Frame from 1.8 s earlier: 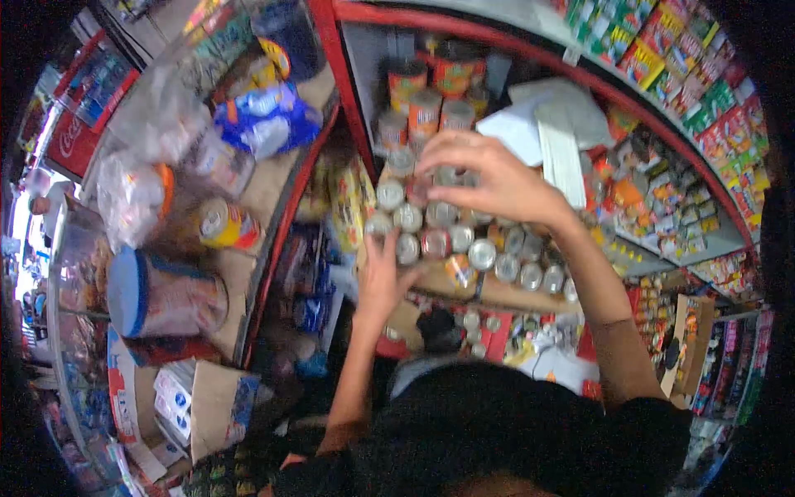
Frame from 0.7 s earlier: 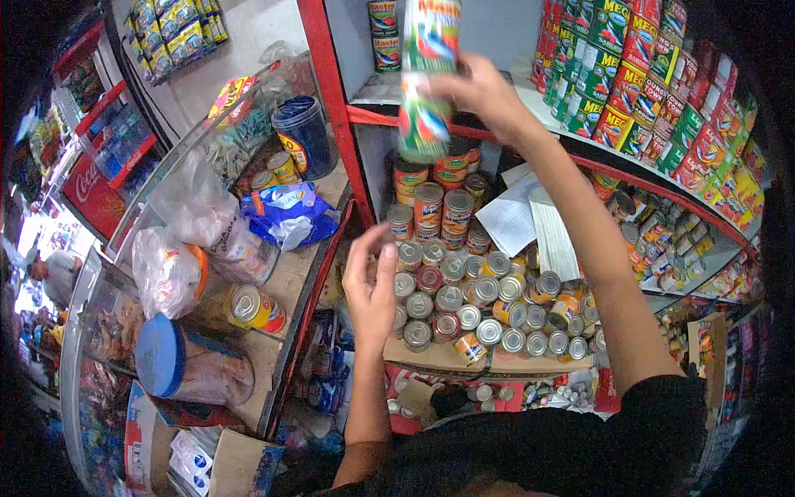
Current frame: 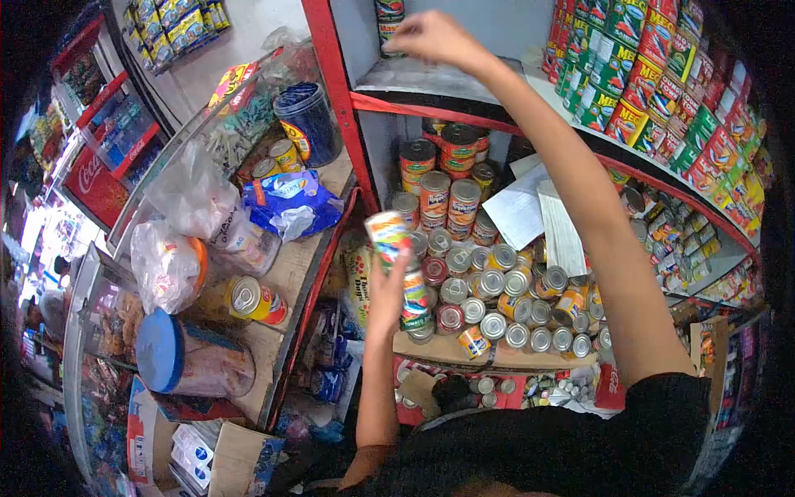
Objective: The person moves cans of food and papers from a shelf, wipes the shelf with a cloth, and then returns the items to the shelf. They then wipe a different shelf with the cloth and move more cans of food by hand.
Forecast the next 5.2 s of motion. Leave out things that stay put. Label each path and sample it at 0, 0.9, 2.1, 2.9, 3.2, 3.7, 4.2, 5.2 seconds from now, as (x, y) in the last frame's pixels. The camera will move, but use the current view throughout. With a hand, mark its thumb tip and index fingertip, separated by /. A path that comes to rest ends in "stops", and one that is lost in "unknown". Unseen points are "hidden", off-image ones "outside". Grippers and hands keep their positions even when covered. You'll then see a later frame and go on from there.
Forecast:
stack of two green-and-white Master sardine cans: (401, 271) (427, 257) (430, 270) (433, 266) (437, 257) (427, 276) stops
stack of two green-and-white Master sardine cans: (390, 20) hidden (460, 279) stops
long folded white paper: (560, 230) (560, 230) (560, 230) (560, 230) (560, 230) (570, 234) (567, 308) hidden
left hand: (401, 251)/(403, 249) (443, 263)/(412, 268) (437, 261)/(410, 249) (441, 268)/(418, 251) (457, 269)/(436, 250) (524, 304)/(525, 292) (579, 338)/(578, 330) (487, 407)/(479, 404)
right hand: (383, 57)/(392, 57) (479, 45)/(477, 45) (456, 282)/(479, 247) (487, 332)/(490, 306) (546, 321)/(546, 309) (585, 240)/(594, 224) (595, 338)/(595, 318) (535, 415)/(528, 411)

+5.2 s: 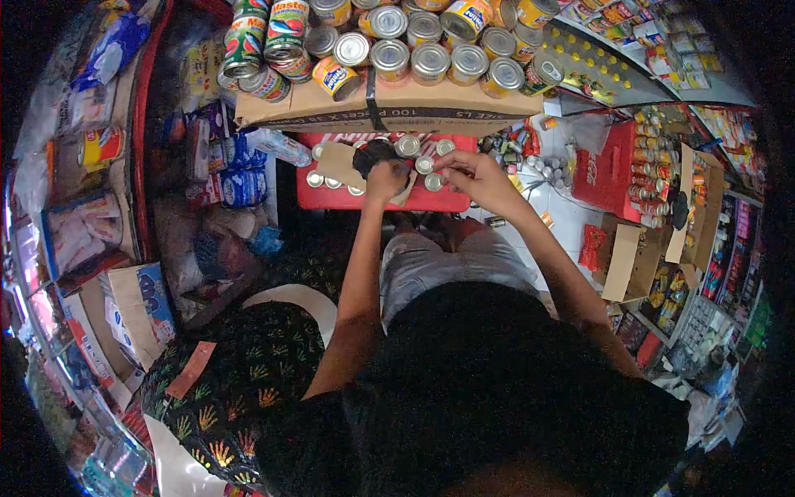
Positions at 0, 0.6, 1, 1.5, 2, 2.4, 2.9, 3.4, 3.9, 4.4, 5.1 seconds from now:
black cloth with red trim: (375, 158) (396, 166) (390, 117) (425, 48) hidden hidden hidden hidden hidden hidden hidden
left hand: (407, 171)/(399, 168) (389, 170)/(380, 164) (410, 172)/(385, 116) (223, 84)/(233, 58) (206, 24)/(204, 17) unknown
right hand: (446, 173)/(437, 166) (460, 182)/(451, 175) (439, 127)/(421, 94) (488, 14)/(430, 12) unknown

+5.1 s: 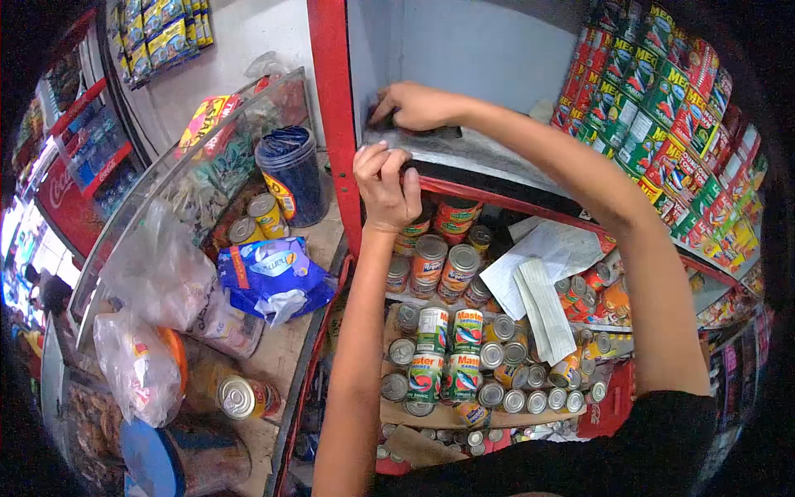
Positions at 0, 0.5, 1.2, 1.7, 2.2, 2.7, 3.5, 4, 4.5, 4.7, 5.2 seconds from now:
black cloth with red trim: (395, 122) (421, 120) (428, 142) (422, 140) (398, 133) (445, 74) (402, 31) (427, 15) (429, 27) (426, 55) (422, 61)
left hand: (415, 169)/(407, 152) (412, 170)/(404, 154) (411, 169)/(403, 152) (367, 180)/(375, 160) stops
right hand: (400, 119)/(379, 119) (420, 113)/(395, 107) (395, 134)/(398, 130) (391, 144)/(372, 138) (378, 133)/(362, 124) (431, 69)/(408, 69) (404, 51)/(394, 32) (420, 35)/(411, 23) (422, 43)/(411, 20) (415, 77)/(412, 63) (412, 67)/(407, 54)

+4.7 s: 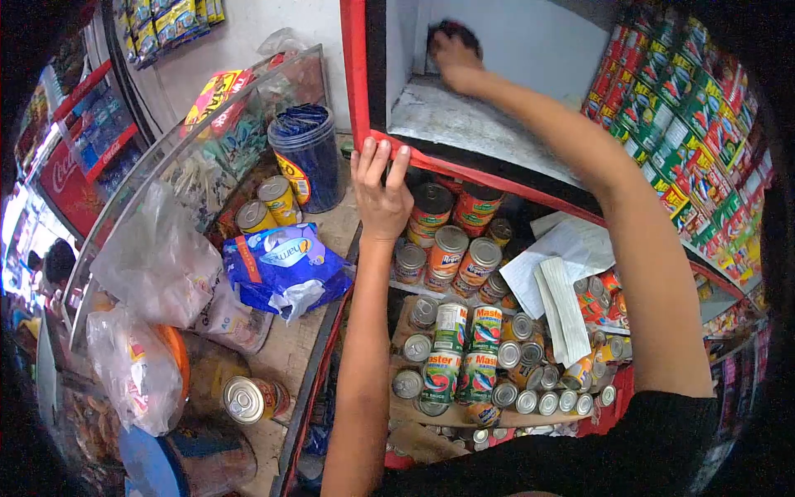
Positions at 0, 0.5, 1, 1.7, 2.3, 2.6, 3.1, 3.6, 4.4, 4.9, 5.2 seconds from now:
black cloth with red trim: (453, 39) (450, 44) (473, 72) (458, 88) (448, 85) (423, 73) (412, 86) (465, 128) outside outside (401, 82)
right hand: (441, 60)/(439, 46) (440, 50)/(434, 36) (469, 66)/(474, 61) (430, 79)/(438, 66) (425, 73)/(431, 71) (417, 75)/(418, 66) (419, 94)/(413, 82) (427, 124)/(420, 125) outside outside (418, 91)/(396, 55)

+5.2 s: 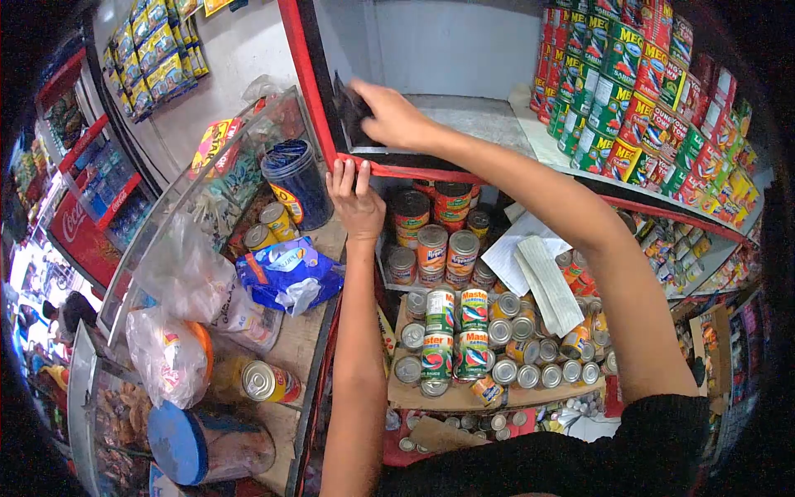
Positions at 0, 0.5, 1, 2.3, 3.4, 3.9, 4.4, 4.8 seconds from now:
black cloth with red trim: (353, 112) (348, 76) (341, 52) outside outside outside outside (399, 44)
right hand: (367, 116)/(345, 92) (347, 88)/(341, 58) (348, 81)/(328, 51) outside outside outside outside (402, 61)/(372, 48)

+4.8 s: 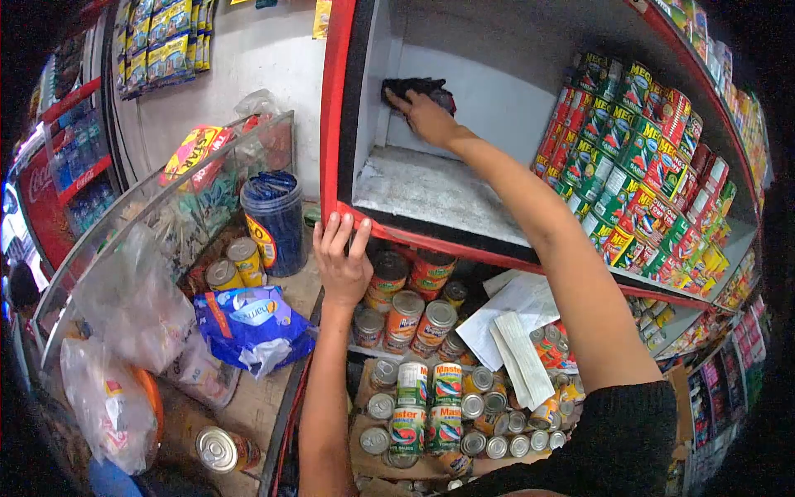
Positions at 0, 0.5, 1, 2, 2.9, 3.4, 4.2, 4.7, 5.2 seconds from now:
black cloth with red trim: (417, 94) (408, 138) (384, 162) (537, 226) (411, 219) (450, 229) (635, 287) (605, 267) (441, 281)
right hand: (416, 113)/(389, 91) (396, 159)/(393, 147) (377, 166)/(383, 157) (543, 232)/(540, 231) (436, 211)/(409, 207) (430, 276)/(420, 258) (633, 306)/(632, 289) (605, 284)/(602, 267) (451, 270)/(423, 252)

